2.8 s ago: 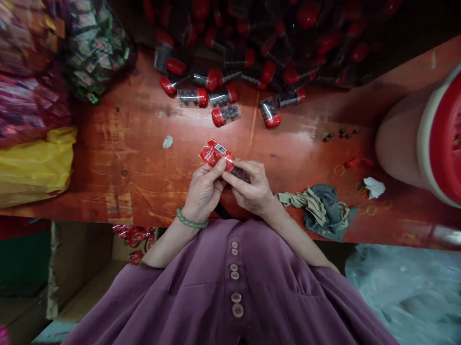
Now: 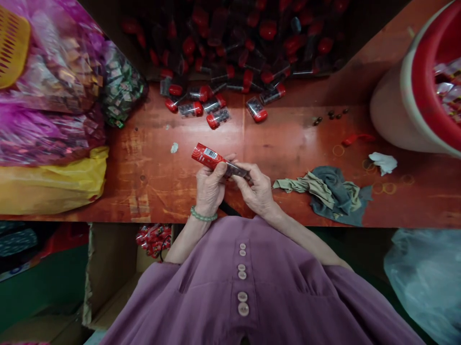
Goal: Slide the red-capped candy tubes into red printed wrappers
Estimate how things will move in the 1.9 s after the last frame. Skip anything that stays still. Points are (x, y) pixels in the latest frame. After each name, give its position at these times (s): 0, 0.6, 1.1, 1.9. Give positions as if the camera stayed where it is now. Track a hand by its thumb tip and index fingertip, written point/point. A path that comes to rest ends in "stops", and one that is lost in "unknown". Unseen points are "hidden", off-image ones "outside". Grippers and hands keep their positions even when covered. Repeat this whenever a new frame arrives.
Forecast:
red-capped candy tube: (236, 171) (230, 165) (234, 167) (135, 257)
red printed wrapper with barcode: (208, 156) (208, 153) (219, 159) (141, 253)
left hand: (228, 161)/(231, 158) (219, 159)/(226, 161) (224, 161)/(230, 168) (153, 255)/(143, 258)

